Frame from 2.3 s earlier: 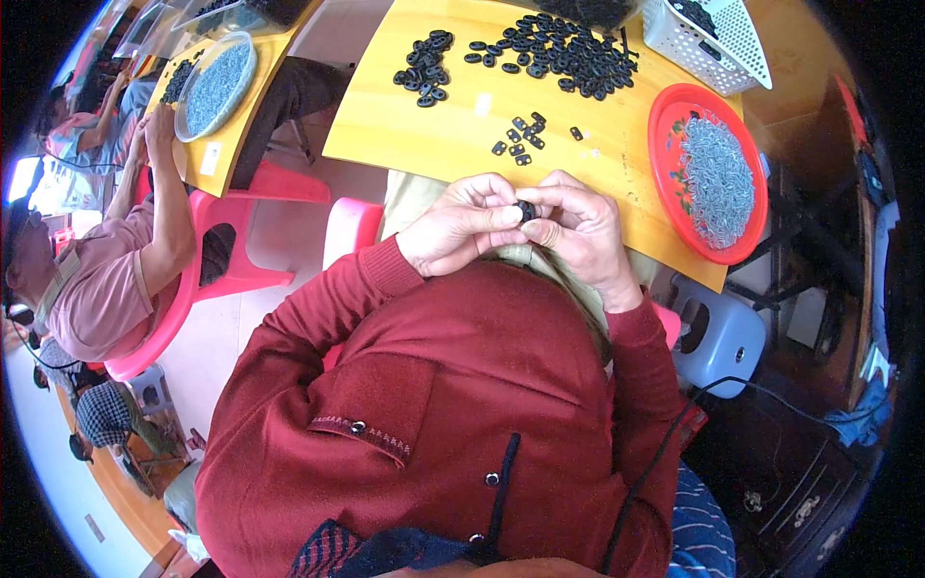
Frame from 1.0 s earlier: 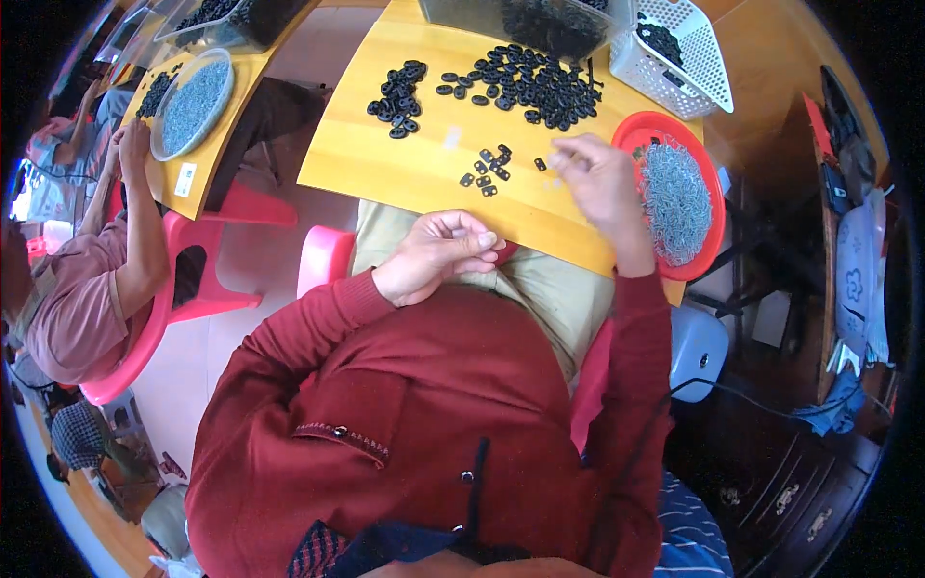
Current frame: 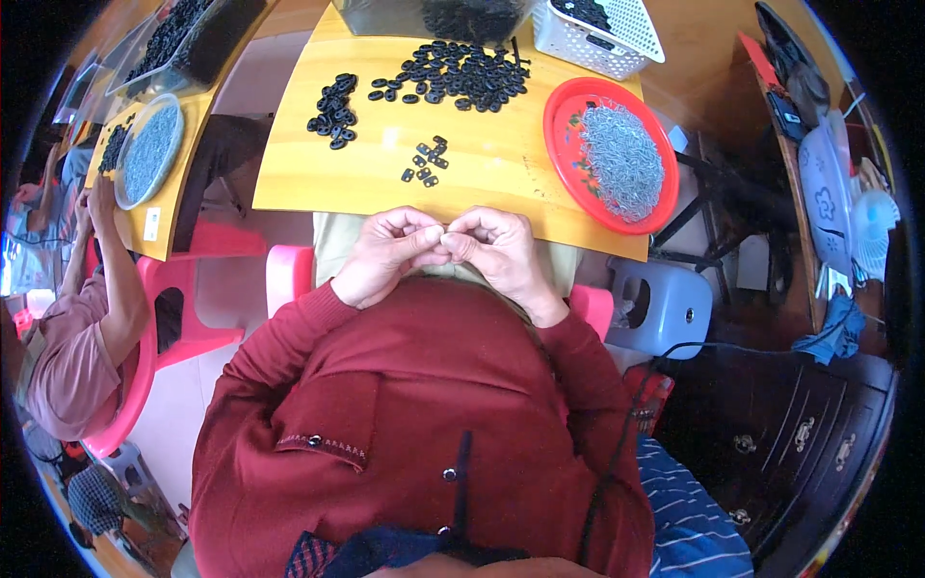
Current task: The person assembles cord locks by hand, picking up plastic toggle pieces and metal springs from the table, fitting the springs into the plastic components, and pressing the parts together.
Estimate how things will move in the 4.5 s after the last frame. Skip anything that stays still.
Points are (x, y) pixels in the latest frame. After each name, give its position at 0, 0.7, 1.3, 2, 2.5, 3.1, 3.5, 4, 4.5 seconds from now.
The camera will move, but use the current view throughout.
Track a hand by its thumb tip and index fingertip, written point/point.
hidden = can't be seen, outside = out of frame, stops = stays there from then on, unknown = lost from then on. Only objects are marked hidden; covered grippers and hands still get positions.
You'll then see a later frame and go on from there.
small metal spring: hidden hidden hidden (543, 178) (457, 218) (448, 220) stops
right hand: (448, 238)/(447, 237) (563, 168)/(565, 149) (573, 149)/(564, 135) (550, 172)/(545, 164) (467, 218)/(460, 212) (458, 220)/(452, 217) (458, 220)/(452, 219) (457, 220)/(451, 221) (455, 222)/(448, 225)

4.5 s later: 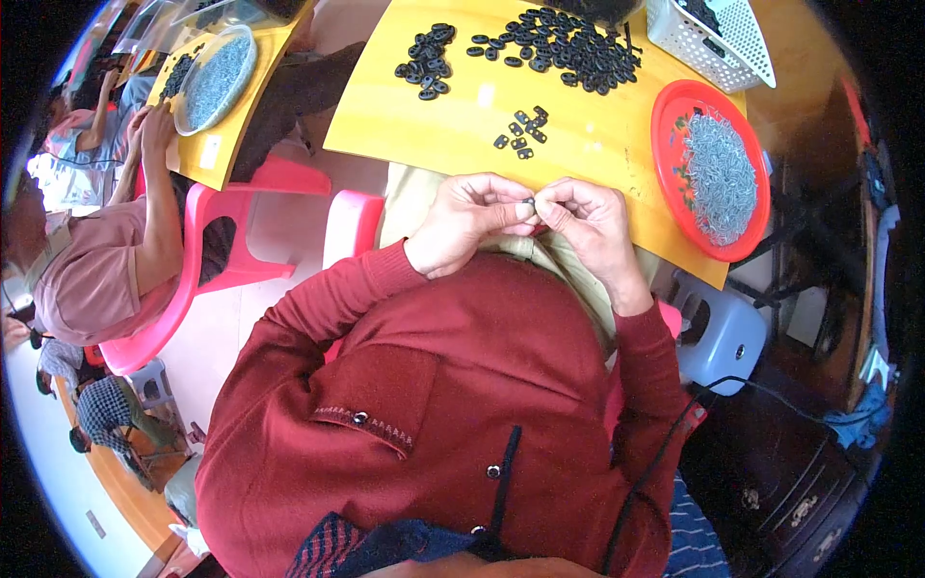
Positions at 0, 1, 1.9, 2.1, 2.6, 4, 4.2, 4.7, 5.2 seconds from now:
black oval toggle housing: hidden hidden (569, 106) (569, 105) (578, 110) (576, 179) (574, 177) (569, 176) (559, 180)
right hand: (544, 202)/(536, 204) (544, 201)/(538, 199) (579, 111)/(585, 106) (579, 115)/(586, 110) (579, 115)/(584, 109) (565, 191)/(564, 169) (563, 190)/(564, 167) (564, 183)/(560, 171) (560, 192)/(555, 169)

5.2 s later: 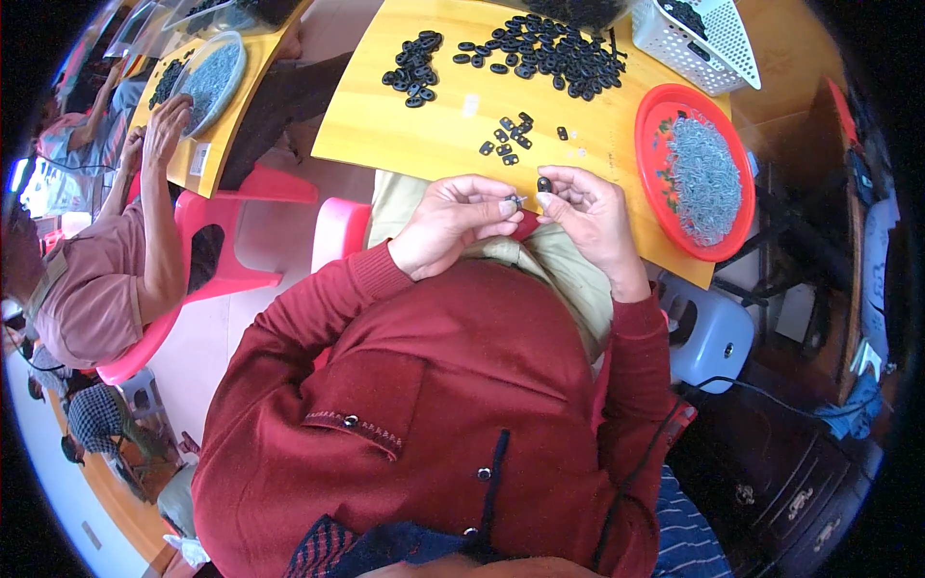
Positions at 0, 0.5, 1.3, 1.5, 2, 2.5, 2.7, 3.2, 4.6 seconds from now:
black oval toggle housing: (543, 185) (536, 192) (533, 196) (534, 197) (528, 201) stops
right hand: (545, 197)/(539, 175) (537, 205)/(531, 179) (535, 209)/(528, 184) (535, 210)/(526, 186) (532, 214)/(522, 190) stops

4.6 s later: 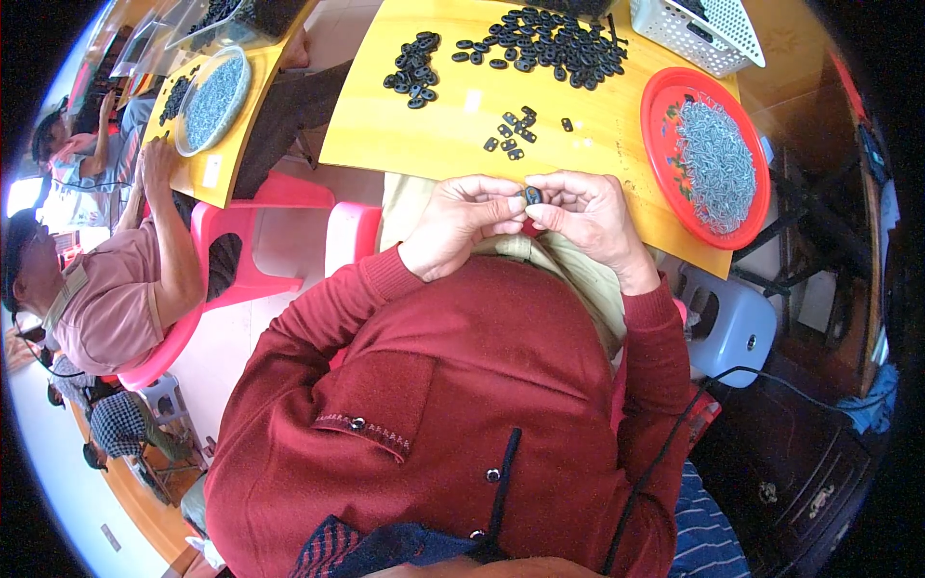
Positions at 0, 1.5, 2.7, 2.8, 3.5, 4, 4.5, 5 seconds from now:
small black plastic plunger: (525, 197) (518, 205) (705, 51) (718, 42) hidden hidden hidden hidden
black oval toggle housing: (533, 197) (523, 205) (707, 52) (720, 42) hidden hidden hidden hidden
left hand: (511, 200)/(519, 190) (508, 208)/(502, 205) (510, 200)/(511, 200) (510, 201)/(511, 200) (512, 197)/(512, 198) (509, 198)/(511, 196) (509, 205)/(516, 196) (514, 215)/(525, 197)
right hand: (535, 211)/(527, 190) (525, 224)/(517, 197) (695, 60)/(706, 46) (706, 47)/(719, 36) (577, 136)/(577, 121) (572, 140)/(574, 135) (529, 212)/(527, 207) (537, 215)/(537, 216)

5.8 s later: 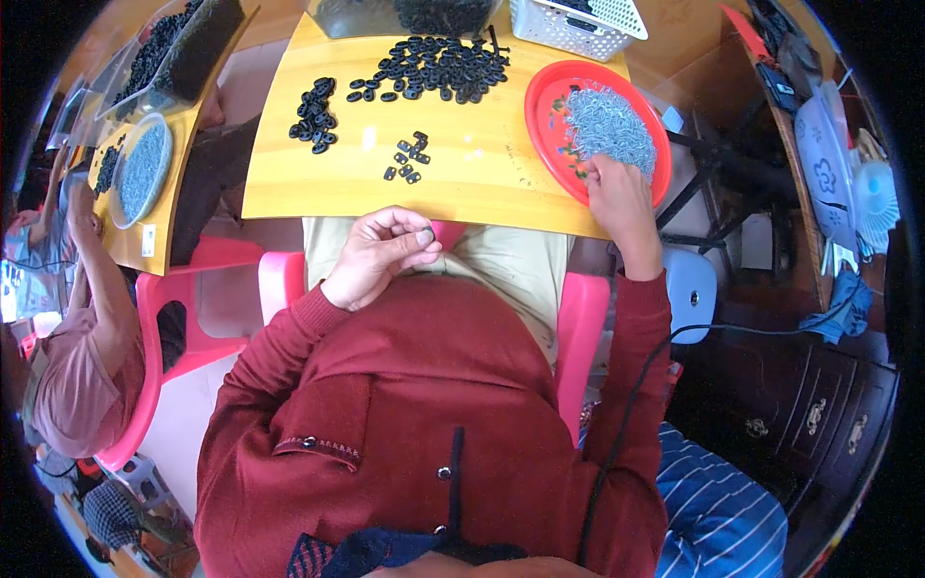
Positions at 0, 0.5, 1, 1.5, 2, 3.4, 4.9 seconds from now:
right hand: (592, 175)/(593, 170) (595, 174)/(587, 168) (580, 162)/(578, 155) (433, 222)/(433, 217) (432, 224)/(434, 217) (444, 217)/(440, 217) (443, 219)/(441, 223)

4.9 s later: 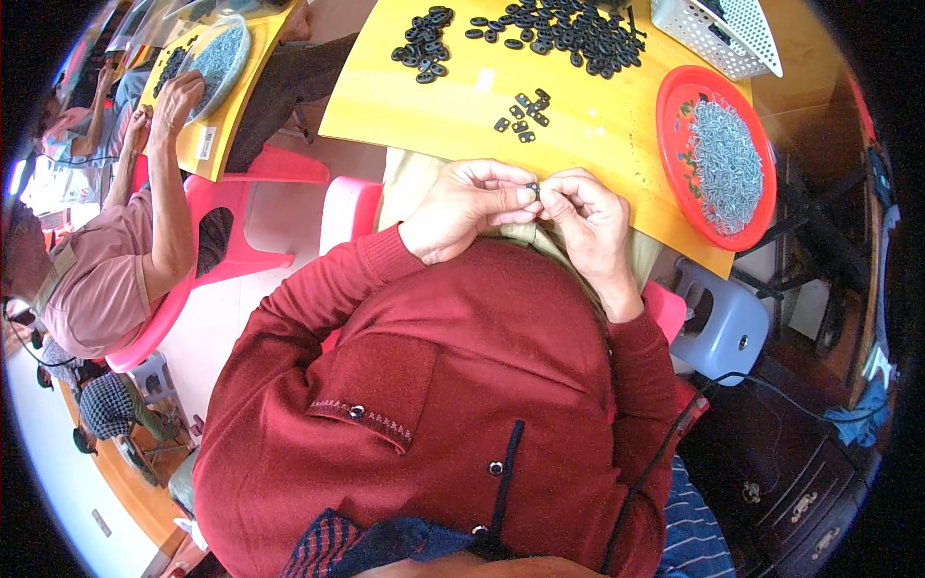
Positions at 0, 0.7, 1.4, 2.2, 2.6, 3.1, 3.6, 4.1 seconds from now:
black oval toggle housing: hidden hidden hidden (577, 62) (579, 77) (581, 95) (564, 88) (580, 104)
right hand: (549, 190)/(545, 193) (553, 186)/(543, 187) (560, 185)/(552, 178) (584, 83)/(586, 63) (583, 84)/(586, 77) (586, 99)/(588, 94) (576, 99)/(576, 83) (581, 111)/(585, 104)

